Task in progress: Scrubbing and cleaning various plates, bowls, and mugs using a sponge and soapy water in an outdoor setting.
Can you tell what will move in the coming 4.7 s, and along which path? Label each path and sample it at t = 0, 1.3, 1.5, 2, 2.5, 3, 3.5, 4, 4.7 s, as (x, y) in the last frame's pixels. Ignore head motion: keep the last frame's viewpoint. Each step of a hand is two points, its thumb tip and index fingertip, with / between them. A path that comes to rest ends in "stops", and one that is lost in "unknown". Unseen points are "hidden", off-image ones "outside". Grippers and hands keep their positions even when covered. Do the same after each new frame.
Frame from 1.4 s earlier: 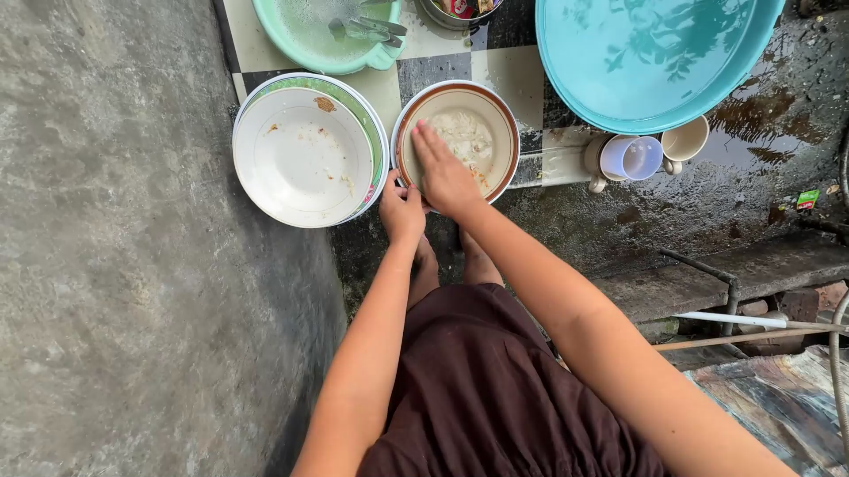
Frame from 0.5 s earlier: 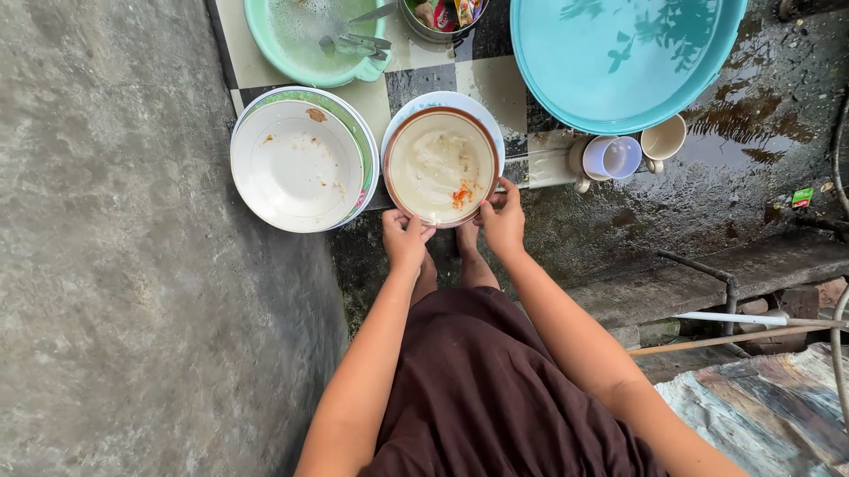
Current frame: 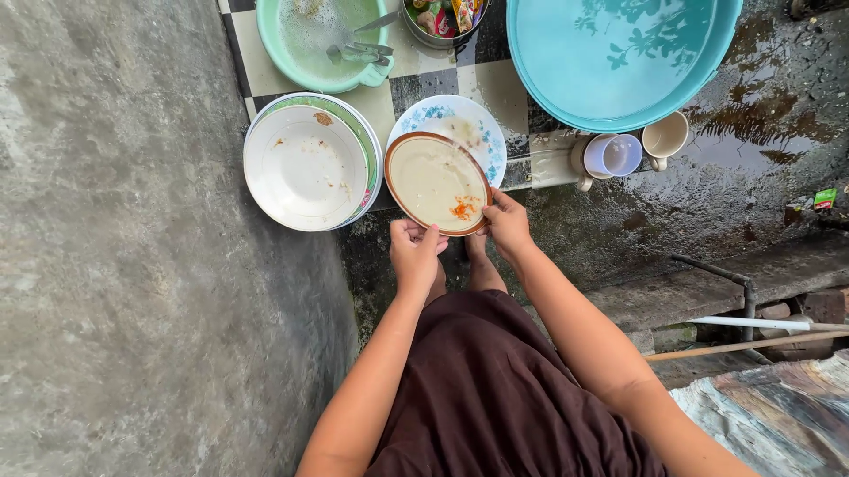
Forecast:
brown-rimmed cream plate: (438, 184) (419, 198) (410, 209) (327, 223) (295, 208) (301, 175) stops
white plate with blue flowers: (450, 142) (450, 142) (450, 142) (450, 142) (450, 142) (450, 142) (448, 154) (447, 156) (451, 180)
left hand: (434, 225)/(420, 221) (403, 243)/(374, 199) (395, 254)/(368, 210) (325, 274)/(311, 243) (320, 260)/(308, 244) (344, 248)/(347, 251) (412, 211)/(394, 191) (413, 211)/(397, 196) (399, 227)/(390, 209)
right hand: (484, 206)/(484, 188) (416, 236)/(405, 194) (440, 200)/(452, 164) (474, 198)/(472, 175) (479, 191)/(486, 160) (452, 197)/(451, 166) (429, 178)/(419, 138) (467, 206)/(455, 175) (502, 216)/(527, 180)

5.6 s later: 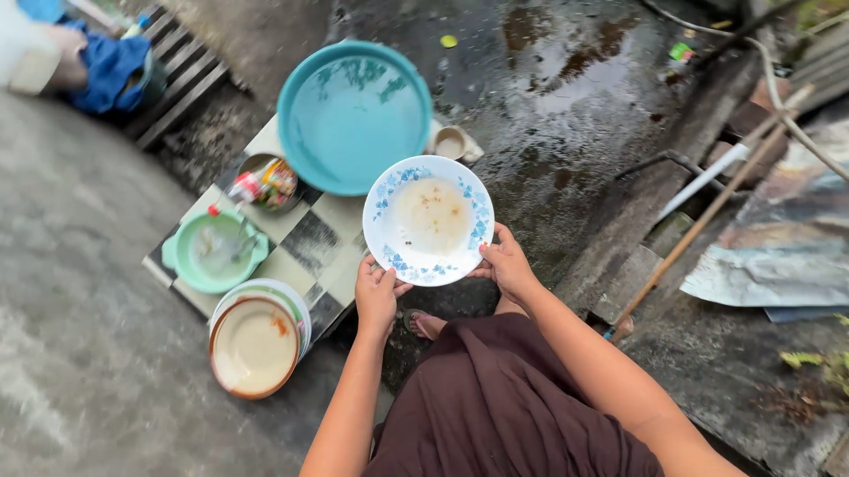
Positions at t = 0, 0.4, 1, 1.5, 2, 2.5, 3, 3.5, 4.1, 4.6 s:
white plate with blue flowers: (428, 220) (521, 172) (726, 83) (739, 78) (582, 108) (432, 223) (343, 298) (294, 339) (279, 354) (274, 345)
small mint-green basin: (215, 250) (215, 250) (215, 250) (215, 250) (215, 250) (215, 250) (215, 250) (215, 250) (215, 250) (212, 268)
left hand: (391, 268)/(382, 254) (478, 208)/(470, 193) (723, 56)/(710, 54) (710, 67)/(695, 69) (546, 138)/(540, 143) (411, 281)/(411, 283) (342, 364)/(343, 361) (303, 398)/(309, 396) (280, 379)/(275, 387) (296, 323)/(296, 319)
right hand: (483, 243)/(482, 226) (580, 206)/(579, 189) (771, 127)/(755, 121) (800, 116)/(792, 109) (651, 133)/(647, 119) (486, 235)/(482, 214) (379, 293)/(372, 274) (315, 316)/(304, 304) (295, 263)/(296, 253) (294, 251)/(292, 250)

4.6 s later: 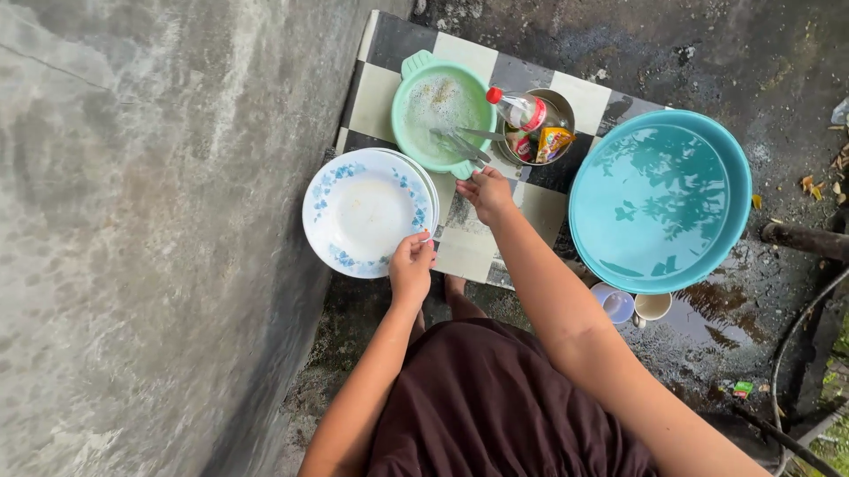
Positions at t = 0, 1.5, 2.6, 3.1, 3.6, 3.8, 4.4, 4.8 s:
small mint-green basin: (444, 115) (527, 247) stops
bunch of metal cutlery: (462, 143) (462, 143) (501, 260) (508, 256) (509, 240) (510, 240) (510, 240) hidden
soapy yellow-green sponge: (442, 94) (442, 94) (533, 224) (529, 230) (541, 241) (540, 242) (539, 246) hidden
left hand: (430, 243)/(430, 235) (527, 314)/(528, 303) (507, 251)/(506, 247) (519, 235)/(499, 236) (512, 251)/(502, 231) (521, 241)/(499, 228) (514, 241)/(504, 230) (522, 233)/(507, 240)
right hand: (475, 172)/(474, 169) (576, 326)/(580, 318) (529, 257)/(539, 235) (526, 234)/(529, 230) (534, 256)/(542, 246) (511, 263)/(524, 237) (546, 253)/(565, 246) (522, 257)/(537, 250)

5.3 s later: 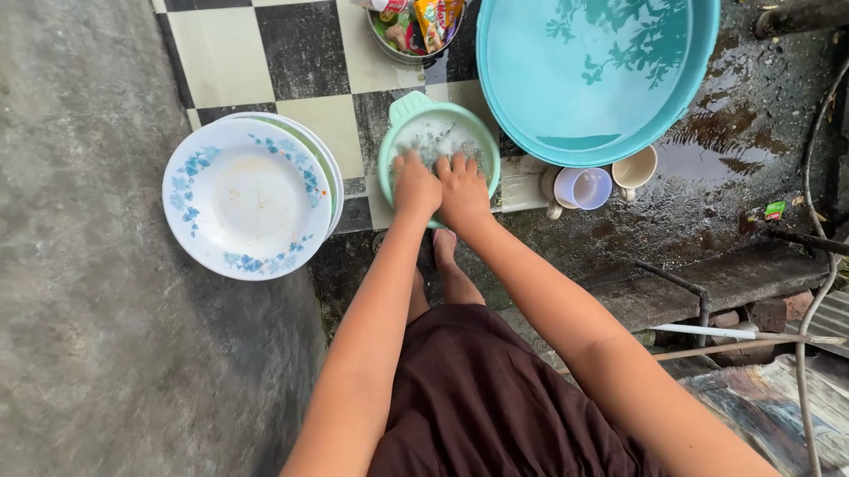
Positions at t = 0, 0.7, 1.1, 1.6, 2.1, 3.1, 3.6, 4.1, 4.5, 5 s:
white plate with blue flowers: (248, 199) (248, 199) (248, 199) (241, 222) (224, 235) (252, 295) (374, 262) (343, 267) (412, 271) (380, 265)
soapy yellow-green sponge: hidden (436, 183) (447, 169) (437, 181) (401, 195) (270, 323) hidden hidden hidden hidden
left hand: (426, 168)/(411, 148) (383, 209)/(375, 189) (314, 269)/(326, 266) (269, 280)/(269, 279) (244, 276)/(216, 291) (283, 354)/(278, 305) (355, 328)/(354, 275) (338, 338)/(338, 279) (377, 335)/(386, 284) (319, 349)/(342, 285)
right hand: (442, 190)/(446, 163) (429, 201)/(440, 166) (437, 189)/(447, 172) (429, 202)/(430, 180) (397, 210)/(408, 189) (291, 346)/(256, 322) (305, 269)/(288, 212) (406, 279)/(389, 239) (344, 245)/(326, 189) (331, 385)/(283, 357)

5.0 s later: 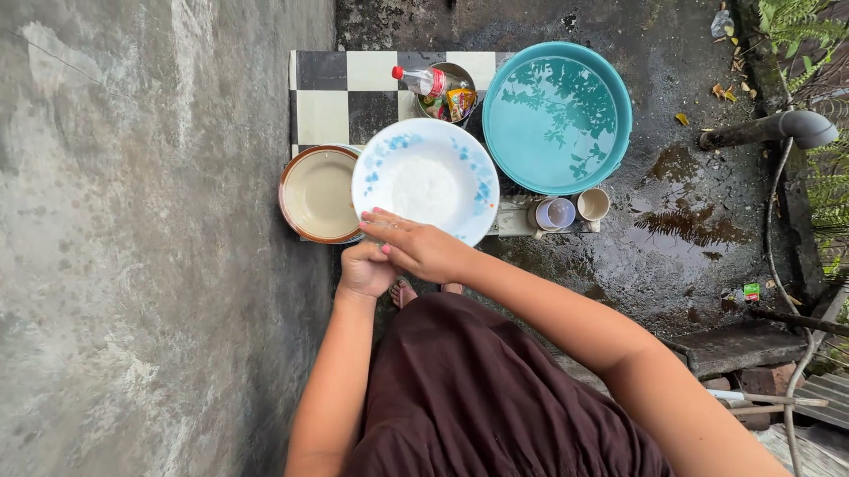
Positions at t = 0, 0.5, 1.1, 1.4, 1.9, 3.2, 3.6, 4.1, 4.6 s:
white plate with blue flowers: (426, 187) (432, 191) (423, 191) (433, 200) (445, 194) (346, 99) (345, 106) stops
soapy yellow-green sponge: hidden hidden hidden hidden hidden (394, 111) (383, 113) (321, 144) (290, 168)
left hand: (376, 251)/(396, 214) (410, 245)/(419, 217) (402, 248)/(407, 215) (407, 253)/(417, 223) (419, 254)/(423, 218) (286, 171)/(275, 162) (299, 216)/(273, 209) (297, 215)/(274, 218) (276, 209)/(288, 206)
right hand: (388, 250)/(362, 226) (449, 159)/(451, 120) (420, 239)/(404, 206) (467, 181)/(460, 143) (408, 233)/(390, 198) (380, 102)/(384, 97) (373, 107)/(381, 103) (326, 158)/(321, 128) (285, 192)/(273, 160)

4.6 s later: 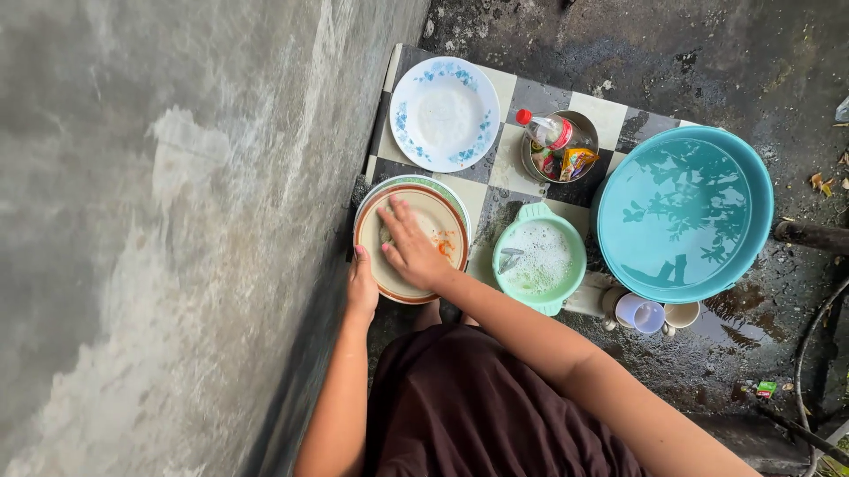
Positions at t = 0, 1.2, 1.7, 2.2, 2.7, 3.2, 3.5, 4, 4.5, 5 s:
brown-rimmed cream plate: (411, 244) (530, 273) (548, 276) (555, 290) (549, 286) (548, 306) (553, 306) (555, 325) (544, 315) (563, 333)
soapy yellow-green sponge: (395, 220) hidden hidden hidden hidden (597, 330) (566, 368) (614, 314) (549, 365) (571, 311)
left hand: (361, 248)/(369, 238) (463, 262)/(487, 243) (473, 263)/(496, 244) (490, 273)/(509, 255) (469, 277)/(498, 256) (478, 293)/(493, 266) (478, 297)/(499, 270) (485, 310)/(498, 277) (466, 305)/(492, 276) (488, 314)/(513, 289)
right hand: (383, 246)/(380, 206) (559, 291)/(572, 247) (501, 308)/(508, 258) (574, 276)/(590, 226) (536, 361)/(521, 334) (601, 351)/(593, 329) (555, 389)/(556, 372) (612, 335)/(605, 320) (547, 378)/(540, 370) (570, 318)/(571, 312)

